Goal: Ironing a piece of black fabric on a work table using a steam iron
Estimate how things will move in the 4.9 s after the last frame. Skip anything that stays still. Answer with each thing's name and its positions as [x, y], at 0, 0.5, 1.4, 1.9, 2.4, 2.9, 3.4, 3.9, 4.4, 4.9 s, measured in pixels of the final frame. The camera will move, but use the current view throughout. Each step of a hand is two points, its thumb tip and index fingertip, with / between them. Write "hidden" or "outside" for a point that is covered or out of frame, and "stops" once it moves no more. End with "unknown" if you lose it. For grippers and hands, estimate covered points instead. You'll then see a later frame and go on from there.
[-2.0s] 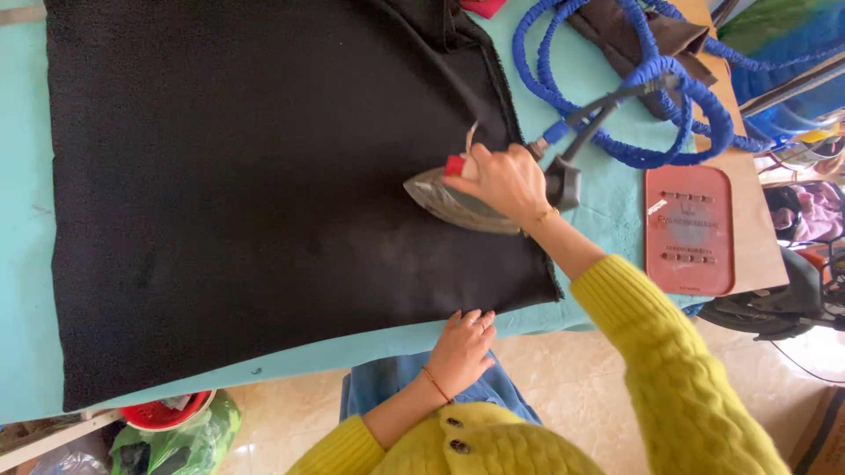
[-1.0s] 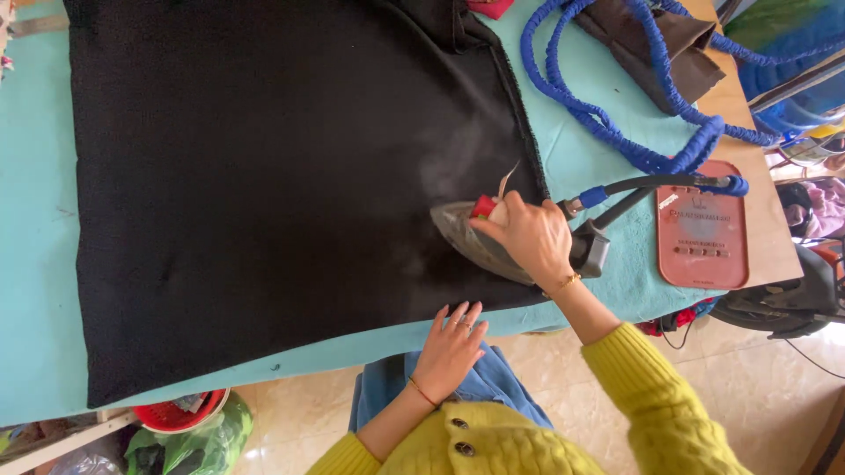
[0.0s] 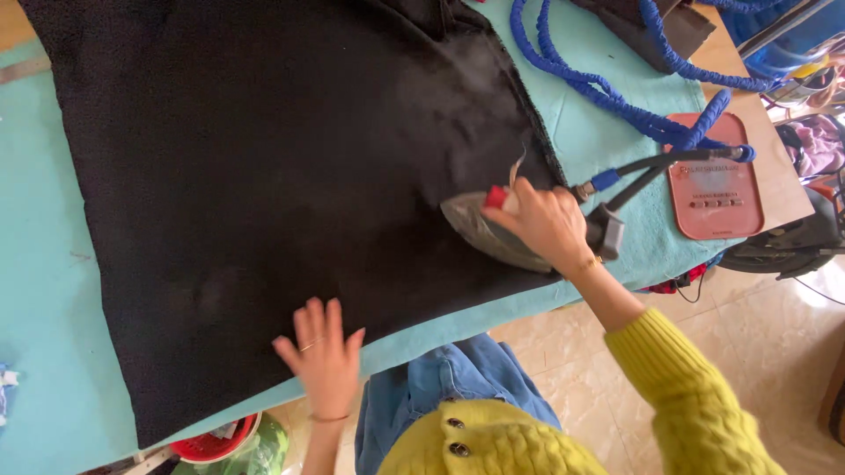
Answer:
steam iron with red button and blue hose: [520, 230] [515, 210] [509, 153] [469, 251] [440, 183] [479, 258] [560, 298] [521, 231] [469, 178] [471, 178]
left hand: [363, 332]/[334, 303] [161, 373]/[126, 370] [156, 378]/[124, 376] [168, 370]/[121, 376] [165, 374]/[124, 378] [164, 371]/[114, 387] [152, 376]/[122, 380] [490, 333]/[485, 291] [491, 346]/[487, 297] [541, 353]/[537, 312]
right hand: [485, 211]/[524, 200] [487, 172]/[529, 178] [476, 123]/[513, 118] [440, 258]/[475, 235] [402, 169]/[436, 148] [449, 267]/[478, 240] [535, 303]/[565, 278] [496, 236]/[523, 207] [421, 173]/[444, 116] [426, 171]/[455, 148]

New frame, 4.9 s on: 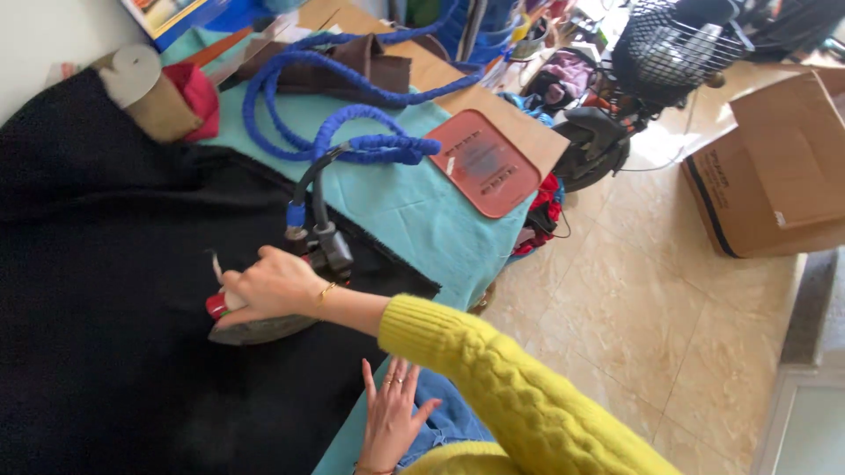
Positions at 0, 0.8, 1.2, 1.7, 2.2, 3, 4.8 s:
steam iron with red button and blue hose: [275, 301] [276, 298] [278, 299] [276, 299] [274, 297] [251, 402] [158, 390]
left hand: [440, 400]/[416, 365] [436, 375]/[411, 379] [438, 376]/[412, 336] [431, 370]/[416, 370] [423, 389]/[396, 344] outside/[335, 450] unknown
right hand: [220, 329]/[243, 285] [218, 326]/[237, 285] [219, 326]/[234, 284] [221, 327]/[234, 285] [219, 329]/[211, 268] [224, 426]/[229, 381] [89, 433]/[124, 372]

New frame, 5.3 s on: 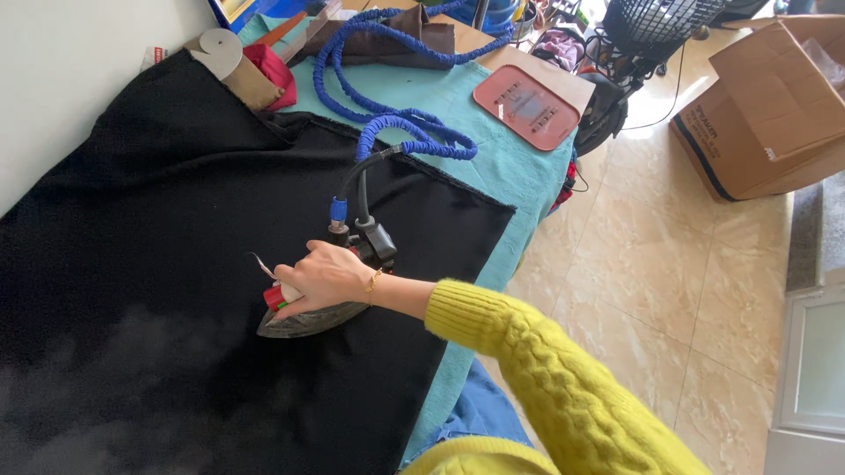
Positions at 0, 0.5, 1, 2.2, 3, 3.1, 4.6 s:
steam iron with red button and blue hose: [319, 292] [318, 294] [318, 298] [304, 332] [369, 355] [361, 352] [336, 325]
right hand: [278, 324]/[290, 280] [275, 319]/[285, 276] [275, 322]/[266, 274] [262, 359]/[274, 319] [352, 392]/[360, 348] [341, 388]/[350, 346] [314, 358]/[304, 321]

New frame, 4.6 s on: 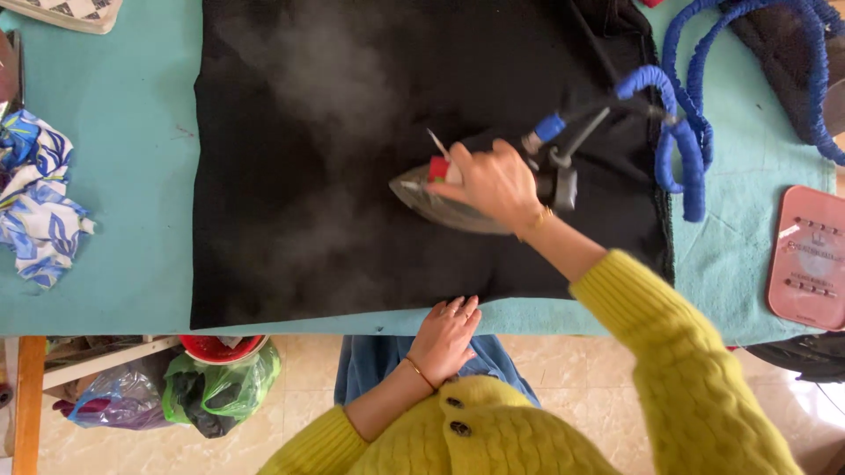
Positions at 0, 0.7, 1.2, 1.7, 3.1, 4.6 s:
steam iron with red button and blue hose: [471, 194] [493, 247] [475, 245] [448, 206] [320, 224] [309, 154]
left hand: [472, 353]/[477, 312] [502, 358]/[508, 337] [359, 289]/[343, 260] [236, 196]/[221, 160] [213, 169]/[201, 140] [204, 165]/[192, 145]
right hand: [432, 192]/[460, 163] [456, 260]/[485, 230] [443, 243]/[473, 217] [429, 169]/[466, 177] [288, 212]/[318, 192] [272, 120]/[312, 116]

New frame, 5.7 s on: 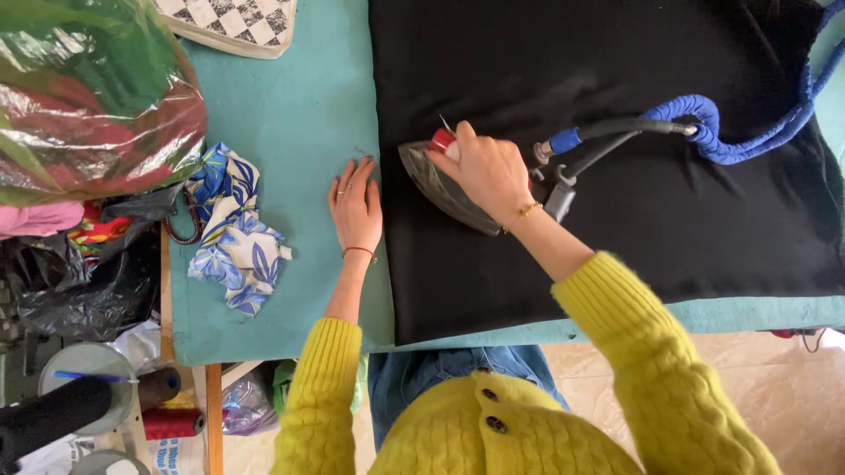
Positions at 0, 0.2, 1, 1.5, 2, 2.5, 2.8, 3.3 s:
steam iron with red button and blue hose: [469, 181] [469, 183] [492, 254] [461, 127] [449, 97] [478, 187] [480, 198] [450, 92]
left hand: [373, 181]/[374, 165] [363, 181]/[364, 164] [345, 172]/[333, 148] [348, 143]/[332, 117] [351, 139]/[335, 112] stops
right hand: [431, 162]/[465, 149] [431, 161]/[465, 149] [457, 257]/[490, 235] [421, 89]/[459, 80] [411, 50]/[447, 54] [444, 166]/[478, 161] [450, 182]/[483, 173] [413, 41]/[450, 51]

